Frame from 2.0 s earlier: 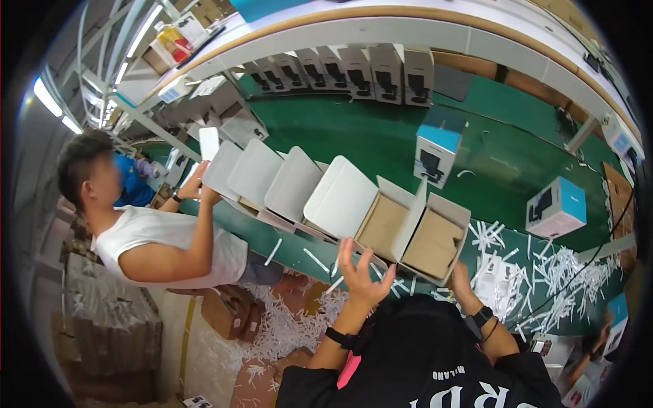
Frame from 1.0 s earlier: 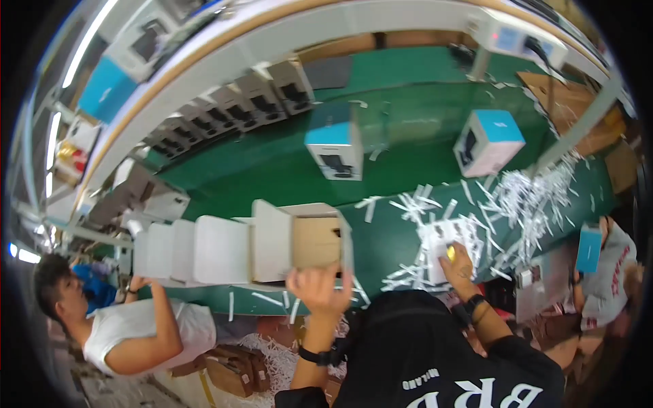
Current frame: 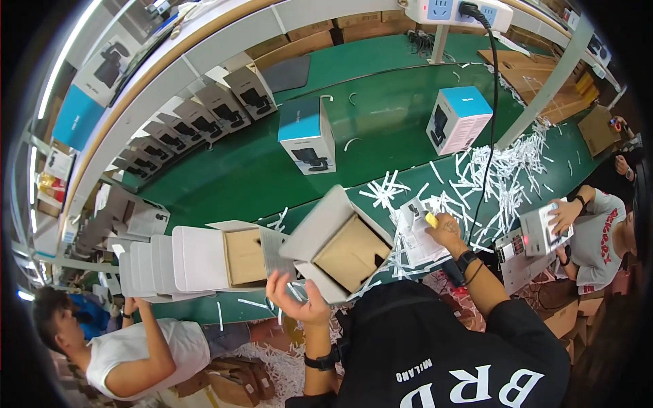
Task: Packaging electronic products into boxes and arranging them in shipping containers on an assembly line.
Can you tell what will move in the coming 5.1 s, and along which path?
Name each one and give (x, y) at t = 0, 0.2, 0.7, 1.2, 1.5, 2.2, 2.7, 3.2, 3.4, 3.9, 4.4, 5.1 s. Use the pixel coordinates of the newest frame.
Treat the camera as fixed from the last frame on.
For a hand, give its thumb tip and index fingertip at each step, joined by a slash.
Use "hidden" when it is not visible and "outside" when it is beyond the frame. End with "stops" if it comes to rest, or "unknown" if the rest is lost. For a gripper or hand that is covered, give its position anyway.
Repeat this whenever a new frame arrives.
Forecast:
white product box with blue lid: (345, 251) (345, 251) (345, 251) (345, 261) (349, 255) (359, 244) (363, 247) (362, 244) (361, 246) (349, 253) (355, 265) (354, 263)
small yellow hand tool: (432, 219) (454, 210) (389, 272) (356, 308) (396, 304) (393, 247) (406, 242) (401, 239) (399, 243) (393, 250) (413, 253) (401, 234)
white instruction leaflet: (413, 215) (437, 192) (360, 258) (329, 286) (337, 287) hidden hidden hidden hidden hidden hidden hidden
left hand: (305, 284)/(288, 277) (301, 301)/(278, 292) (331, 288)/(301, 271) (317, 298)/(295, 284) (317, 298)/(297, 281) (379, 289)/(364, 256) (379, 290)/(365, 257) (378, 289)/(367, 256) (379, 289)/(367, 257) (382, 288)/(358, 254) (384, 271)/(386, 260) (292, 327)/(291, 322)
right hand: (427, 231)/(436, 223) (437, 219)/(444, 213) (382, 279)/(388, 268) (353, 309)/(351, 297) (378, 303)/(376, 292) (394, 264)/(391, 238) (413, 250)/(400, 235) (405, 243)/(394, 230) (404, 247)/(394, 242) (406, 255)/(391, 244) (421, 256)/(408, 247) (403, 243)/(392, 227)

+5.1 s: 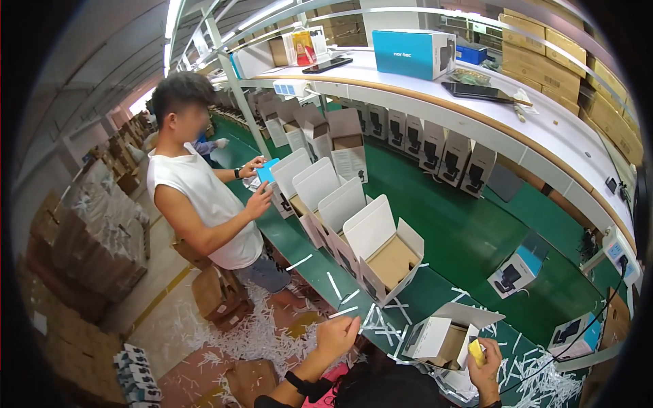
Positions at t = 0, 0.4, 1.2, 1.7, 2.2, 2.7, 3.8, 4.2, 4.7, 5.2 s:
small yellow hand tool: (476, 352) (465, 351) (445, 349) (439, 337) (428, 332) (413, 328) (496, 321) (468, 356) (449, 379) (453, 378)
left hand: (358, 327)/(359, 323) (410, 350)/(417, 332) (435, 376)/(446, 362) (431, 371)/(442, 361) (428, 371)/(439, 365) (425, 370)/(435, 367) (439, 364)/(451, 349) (435, 356)/(443, 352) (427, 363)/(440, 358) (437, 360)/(444, 358)
right hand: (470, 358)/(478, 343) (457, 358)/(469, 343) (449, 351)/(451, 340) (439, 340)/(437, 330) (426, 337)/(428, 326) (411, 337)/(417, 326) (498, 318)/(493, 316) (468, 363)/(476, 352) (444, 381)/(455, 379) (447, 381)/(457, 379)

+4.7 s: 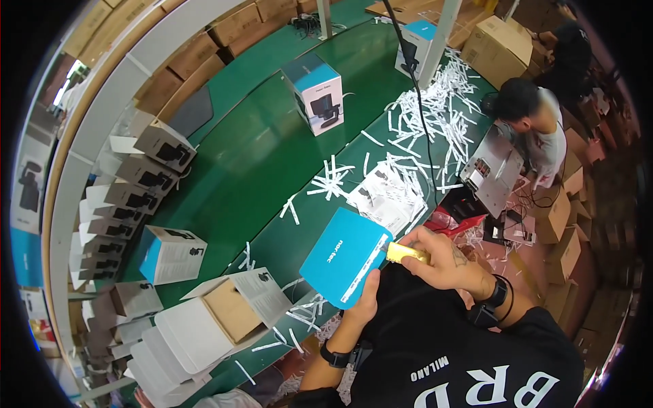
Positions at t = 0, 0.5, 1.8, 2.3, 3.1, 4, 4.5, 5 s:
white product box with blue lid: (345, 257) (345, 254) (339, 246) (340, 248) (336, 250) (338, 249) (335, 250) (338, 245)
small yellow hand tool: (404, 254) (405, 248) (415, 225) (423, 235) (383, 233) (393, 260) (388, 265) (382, 253)
white adhesive backing strip: (365, 268) (364, 265) (358, 260) (403, 266) hidden hidden hidden hidden
left hand: (374, 274)/(370, 256) (374, 265)/(373, 253) (369, 262)/(367, 251) (369, 264)/(364, 253) (388, 323)/(377, 291) (350, 290)/(334, 267) (367, 271)/(352, 233) (368, 255)/(330, 212)
right hand: (406, 262)/(406, 245) (407, 257)/(407, 241) (408, 247)/(416, 239) (426, 259)/(421, 238) (378, 250)/(359, 232) (387, 248)/(371, 249) (376, 258)/(369, 256) (372, 260)/(371, 247)

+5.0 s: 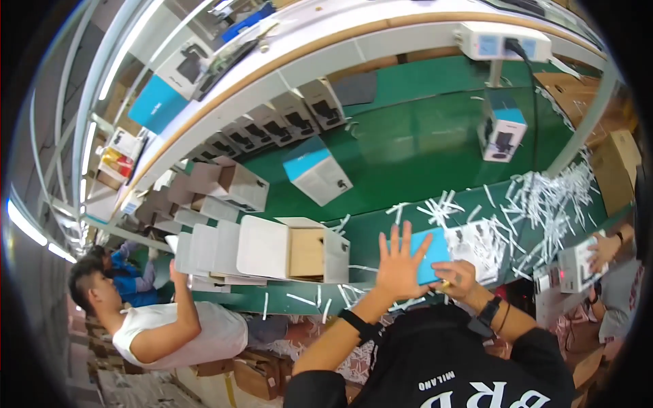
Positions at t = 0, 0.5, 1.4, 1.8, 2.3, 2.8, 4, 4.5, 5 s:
white product box with blue lid: (420, 257) (424, 261) (410, 249) (397, 272) (403, 279) (408, 265) (419, 122) (423, 129) (423, 129)
white product box with blue lid: (303, 252) (303, 252) (303, 252) (303, 252) (303, 252) (303, 252) (303, 252) (292, 255) (393, 248)
small yellow hand tool: (444, 286) (464, 278) (480, 247) (475, 297) (481, 308) (466, 278) (479, 250) (484, 237) (478, 230)
white instruction leaflet: hidden hidden hidden hidden hidden hidden (483, 236) (483, 236) (465, 241)
left hand: (435, 279)/(432, 230) (441, 287)/(441, 237) (352, 318)/(349, 294) (341, 335)/(343, 310) (340, 329)/(345, 298) (359, 329)/(360, 311) (432, 176)/(426, 144) (320, 265)/(313, 262) (418, 280)/(418, 276)
right hand: (434, 286)/(440, 275) (448, 280)/(453, 273) (465, 252)/(461, 233) (456, 300)/(452, 280) (461, 309)/(454, 295) (457, 283)/(460, 275) (476, 256)/(484, 233) (481, 248)/(488, 223) (480, 238)/(480, 225)

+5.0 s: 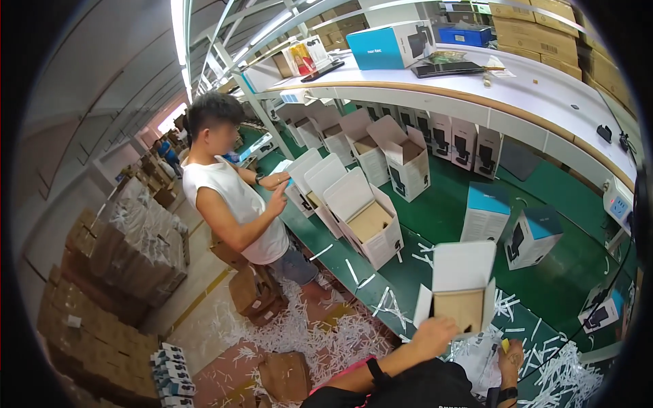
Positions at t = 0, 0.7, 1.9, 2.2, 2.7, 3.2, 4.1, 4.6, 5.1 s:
white product box with blue lid: (458, 301) (473, 304) (478, 305) (475, 305) (464, 299) (464, 305) (462, 299) stops
small yellow hand tool: (505, 346) (494, 360) (498, 340) (496, 340) (481, 319) (493, 327) (479, 328) (465, 318) (435, 311)
white instruction leaflet: (491, 345) (467, 347) (428, 298) (442, 302) hidden hidden hidden hidden hidden
left hand: (447, 337)/(450, 334) (448, 361)/(454, 346) (422, 309)/(427, 294) (423, 310)/(428, 293) (454, 350)/(471, 312) (447, 349)/(467, 318) (449, 347)/(467, 317) (458, 346)/(468, 335) (458, 347)/(461, 342)
right hand: (500, 353)/(509, 344) (474, 357)/(485, 335) (484, 333)/(490, 332) (483, 333)/(488, 334) (468, 326)/(481, 311) (489, 330)/(492, 321) (471, 326)/(476, 324) (472, 319)/(476, 315) (437, 311)/(444, 310)

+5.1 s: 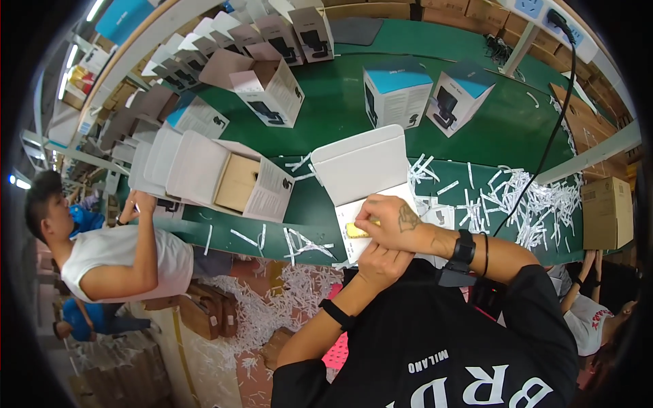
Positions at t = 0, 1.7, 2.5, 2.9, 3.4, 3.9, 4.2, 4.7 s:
white product box with blue lid: (372, 202) (383, 204) (392, 217) (385, 214) (394, 212) (385, 211) stops
small yellow hand tool: (357, 230) (416, 111) (441, 225) (427, 219) (463, 213) (475, 225) (430, 225) (422, 233)
white adhesive backing strip: hidden hidden (399, 225) (386, 235) (421, 251) hidden hidden hidden
left hand: (410, 247)/(409, 241) (413, 236)/(411, 224) (402, 227)/(408, 212) (394, 227)/(391, 206) (416, 229)/(418, 221) (404, 235)/(403, 225) (400, 241)/(401, 230) (381, 268)/(370, 244)
right hand: (359, 227)/(366, 221) (407, 140)/(408, 129) (439, 232)/(443, 217) (420, 226)/(429, 206) (449, 222)/(456, 200) (459, 234)/(470, 220) (416, 244)/(416, 209) (408, 242)/(411, 222)

